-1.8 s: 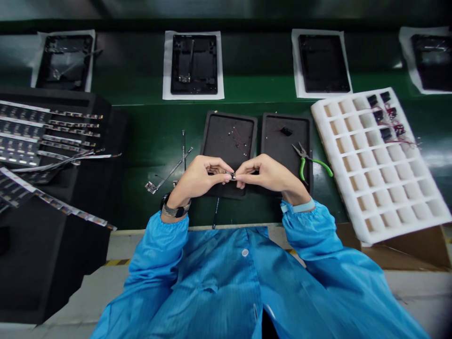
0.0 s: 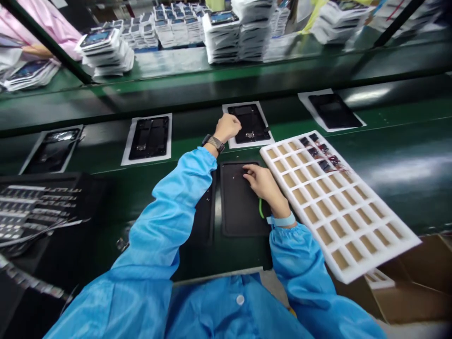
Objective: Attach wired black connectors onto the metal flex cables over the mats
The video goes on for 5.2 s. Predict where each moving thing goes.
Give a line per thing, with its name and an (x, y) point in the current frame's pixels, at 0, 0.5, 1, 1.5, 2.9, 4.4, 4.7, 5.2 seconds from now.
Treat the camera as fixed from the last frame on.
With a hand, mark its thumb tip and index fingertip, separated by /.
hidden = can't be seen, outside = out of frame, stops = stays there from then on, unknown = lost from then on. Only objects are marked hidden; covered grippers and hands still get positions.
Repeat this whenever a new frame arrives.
flex cable with small metal board: (247, 132) (226, 140) stops
flex cable with small metal board: hidden (110, 245) (95, 253) (84, 248) (174, 195) (185, 202) stops
left hand: (235, 126)/(237, 126) (117, 238)/(115, 229) (115, 246)/(105, 247) (107, 246)/(95, 249) (180, 197)/(176, 191) (189, 203)/(186, 203) stops
right hand: (244, 175)/(239, 168) (247, 170)/(245, 168) (215, 182)/(221, 180) (236, 186)/(236, 182) (188, 205)/(188, 207) (195, 205)/(196, 208) stops

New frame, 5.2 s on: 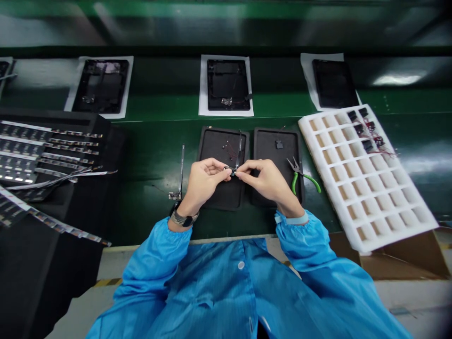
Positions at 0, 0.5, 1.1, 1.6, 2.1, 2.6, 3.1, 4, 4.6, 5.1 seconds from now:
flex cable with small metal board: (235, 168) (237, 170) (231, 169) (182, 142) (187, 138) (187, 153) (215, 177) (217, 187) stops
left hand: (235, 171)/(227, 170) (237, 173)/(229, 172) (225, 170)/(219, 167) (164, 145)/(165, 146) (163, 144)/(163, 144) (173, 150)/(171, 151) (220, 177)/(221, 166) (224, 186)/(222, 182) stops
right hand: (236, 174)/(236, 177) (235, 178)/(237, 179) (239, 173)/(238, 173) (231, 144)/(233, 146) (230, 139)/(231, 139) (229, 145)/(231, 147) (223, 178)/(228, 178) (224, 188)/(227, 190) stops

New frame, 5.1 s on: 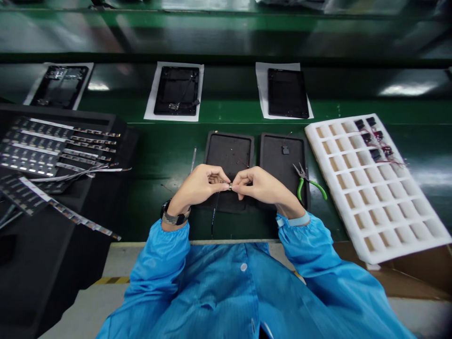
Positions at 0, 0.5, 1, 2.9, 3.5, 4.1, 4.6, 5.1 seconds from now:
flex cable with small metal board: (223, 190) (222, 193) (222, 192) (234, 99) stops
panel of joined flex cables: (32, 194) (32, 194) (32, 194) (32, 194) (32, 194) (9, 200) hidden (38, 267)
left hand: (232, 187)/(229, 186) (232, 191)/(229, 190) (231, 191)/(229, 187) (217, 60)/(219, 62) (180, 238)/(187, 220) (25, 193)/(8, 185) outside (37, 237)/(47, 233)
right hand: (233, 191)/(235, 193) (234, 195)/(235, 196) (232, 192)/(232, 193) (281, 138)/(281, 138) (276, 153)/(273, 152) unknown

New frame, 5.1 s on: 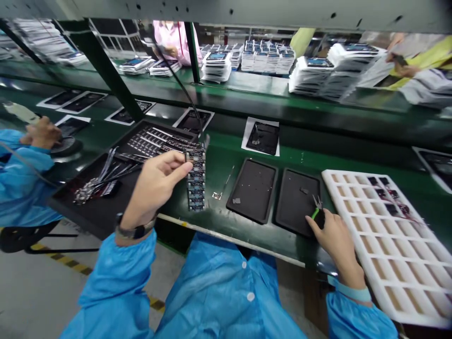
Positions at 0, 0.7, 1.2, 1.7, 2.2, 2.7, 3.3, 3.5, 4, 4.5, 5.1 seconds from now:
green-handled cutting pliers: (318, 211) (262, 210) (244, 199) (218, 202) (212, 205) (212, 205) (209, 206) (206, 208) (205, 200) (204, 197) (201, 190)
panel of joined flex cables: (196, 175) (239, 222) (217, 190) (196, 187) (197, 184) (197, 185) (193, 186) (192, 184) (191, 185) (193, 185) (195, 179)
left hand: (195, 166)/(189, 169) (243, 217)/(238, 215) (205, 180)/(201, 171) (199, 186)/(197, 187) (199, 185)/(198, 186) (200, 187)/(199, 187) (194, 186)/(195, 188) (192, 185)/(193, 188) (192, 186)/(193, 190) (194, 185)/(195, 191) (191, 167)/(193, 179)
right hand: (310, 217)/(323, 211) (252, 217)/(253, 215) (228, 203)/(234, 201) (216, 204)/(216, 211) (212, 208)/(213, 217) (212, 206)/(211, 216) (208, 208)/(208, 216) (205, 206)/(204, 218) (205, 200)/(205, 209) (204, 196)/(203, 203) (200, 186)/(199, 194)

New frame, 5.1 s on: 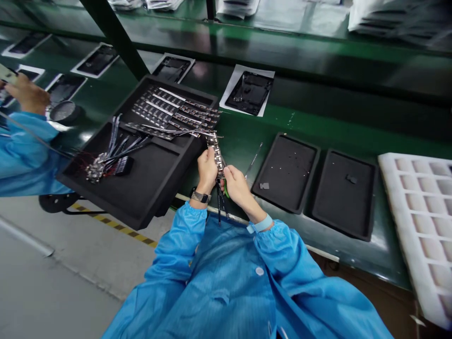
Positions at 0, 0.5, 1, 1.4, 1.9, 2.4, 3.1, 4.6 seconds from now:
green-handled cutting pliers: (225, 173) (226, 171) (226, 170) (226, 178) (232, 159) (230, 151) hidden hidden
panel of joined flex cables: (218, 160) (218, 158) (219, 159) (220, 160) (224, 160) (223, 155) (222, 150) (225, 153)
left hand: (213, 144)/(215, 159) (215, 146)/(217, 160) (215, 145)/(217, 160) (217, 144)/(218, 159) (223, 148)/(223, 161) (220, 140)/(220, 149) (220, 130)/(223, 140) (224, 131)/(226, 141)
right hand: (224, 168)/(223, 177) (226, 169)/(224, 175) (227, 168)/(224, 175) (227, 166)/(223, 172) (232, 158)/(225, 162) (230, 152)/(225, 156) (230, 146)/(224, 150) (232, 143)/(224, 145)

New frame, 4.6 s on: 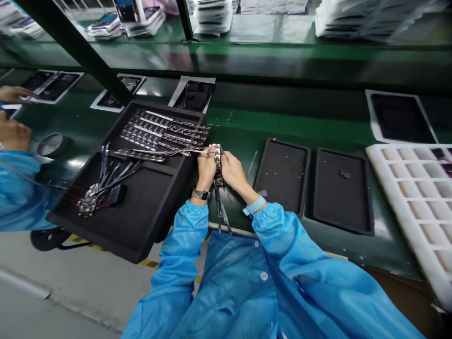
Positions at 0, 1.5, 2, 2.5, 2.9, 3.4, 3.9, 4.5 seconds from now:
flex cable with small metal board: (251, 165) (251, 165) (251, 165) (251, 165) (251, 165) (245, 188) (310, 134) (341, 123)
green-handled cutting pliers: hidden outside outside outside (347, 201) (352, 206) stops
panel of joined flex cables: (218, 165) (211, 171) stops
flex cable with small metal board: hidden hidden hidden hidden (210, 196) (206, 211) (221, 206) (234, 196)
left hand: (214, 144)/(217, 154) (221, 201)/(212, 180) unknown
right hand: (223, 155)/(216, 158) outside outside outside (346, 202)/(343, 194) (245, 197)/(247, 195) (340, 128)/(332, 135) (352, 125)/(350, 127)

